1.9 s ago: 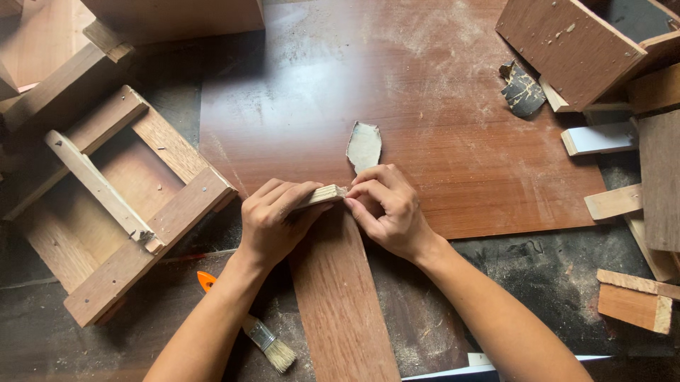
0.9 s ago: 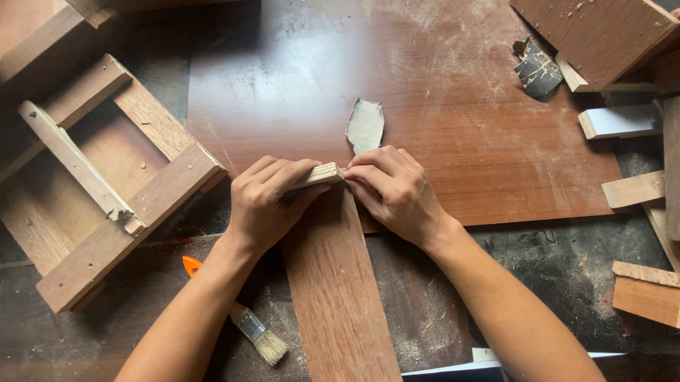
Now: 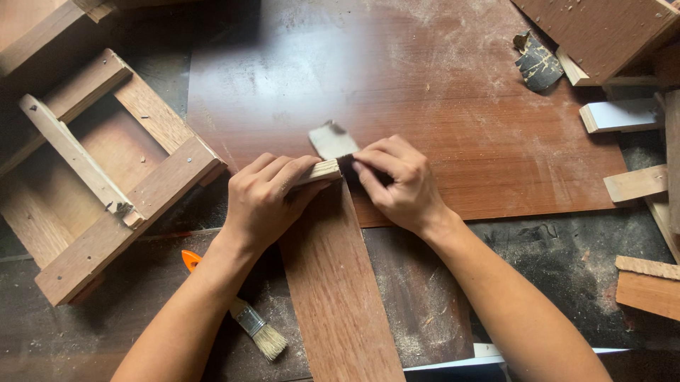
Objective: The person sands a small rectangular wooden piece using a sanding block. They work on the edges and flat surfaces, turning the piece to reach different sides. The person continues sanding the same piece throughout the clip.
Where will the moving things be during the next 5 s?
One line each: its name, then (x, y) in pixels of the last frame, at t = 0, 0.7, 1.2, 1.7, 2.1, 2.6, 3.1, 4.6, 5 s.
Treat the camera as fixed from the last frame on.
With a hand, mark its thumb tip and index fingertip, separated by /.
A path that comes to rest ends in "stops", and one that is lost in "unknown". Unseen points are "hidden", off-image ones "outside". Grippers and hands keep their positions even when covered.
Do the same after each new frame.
wooden plank with small plywood end piece: (333, 267) (355, 267) (360, 269) (359, 270) (358, 281) (357, 272) (365, 271) (349, 271) (350, 269)
maroon sandpaper with pale backing: (335, 143) (348, 144) (350, 151) (350, 153) (351, 146) (351, 152) (353, 152) (380, 176) (367, 158)
left hand: (323, 182)/(312, 159) (319, 172)/(307, 152) (320, 173)/(307, 154) (319, 176)/(307, 159) (332, 190)/(321, 170) (320, 176)/(307, 157) (321, 178)/(309, 159) (328, 181)/(314, 159) (328, 181)/(318, 159)
right hand: (355, 165)/(353, 159) (350, 171)/(356, 176) (349, 180)/(353, 185) (350, 183)/(351, 185) (355, 175)/(350, 171) (352, 182)/(350, 182) (352, 180)/(350, 178) (384, 139)/(380, 137) (362, 164)/(368, 131)

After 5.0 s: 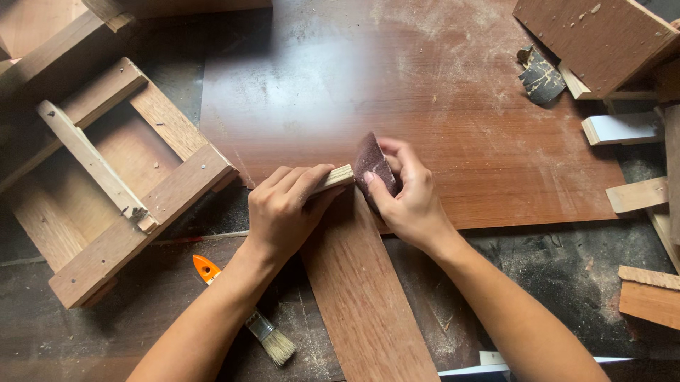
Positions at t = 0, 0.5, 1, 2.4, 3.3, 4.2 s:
wooden plank with small plywood end piece: (356, 274) (356, 275) (356, 275) (359, 273) (351, 275) (333, 297)
maroon sandpaper with pale backing: (373, 166) (365, 167) (357, 168) (372, 167) (364, 164) (372, 197)
left hand: (335, 187)/(326, 166) (333, 187)/(325, 166) (337, 188)/(330, 170) (323, 179)/(314, 157) (332, 182)/(315, 162) (352, 212)/(325, 203)
right hand: (369, 172)/(374, 140) (363, 182)/(366, 191) (363, 187)/(350, 176) (370, 184)/(356, 180) (370, 176)/(356, 162) (383, 218)/(371, 204)

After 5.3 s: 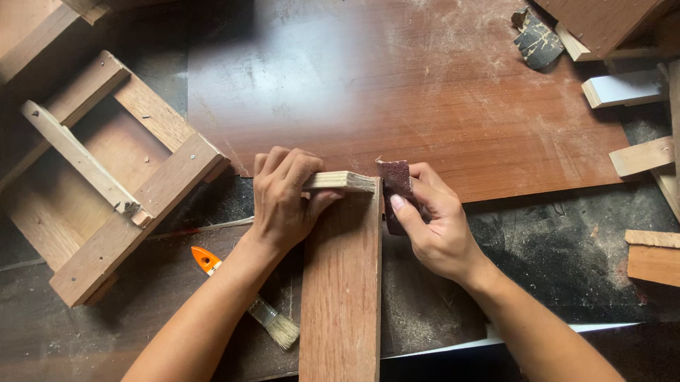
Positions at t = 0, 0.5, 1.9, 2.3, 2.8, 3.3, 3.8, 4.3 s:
wooden plank with small plywood end piece: (341, 271) (326, 267) (354, 272) (373, 276) (377, 279) (375, 279) (370, 278) (367, 278)
maroon sandpaper with pale backing: (395, 189) (369, 172) (348, 168) (349, 158) (343, 150) (351, 172) (350, 165) (377, 180)
left hand: (347, 193)/(318, 174) (318, 171)/(319, 150) (346, 202)/(330, 187) (346, 198)/(333, 181) (343, 196)/(331, 176) (344, 198)/(335, 181) stops
right hand: (396, 201)/(380, 189) (366, 190)/(347, 158) (359, 176)/(337, 185) (350, 168)/(353, 179) (340, 176)/(335, 152) (356, 192)/(342, 163) (345, 175)/(347, 184) (391, 190)/(365, 190)

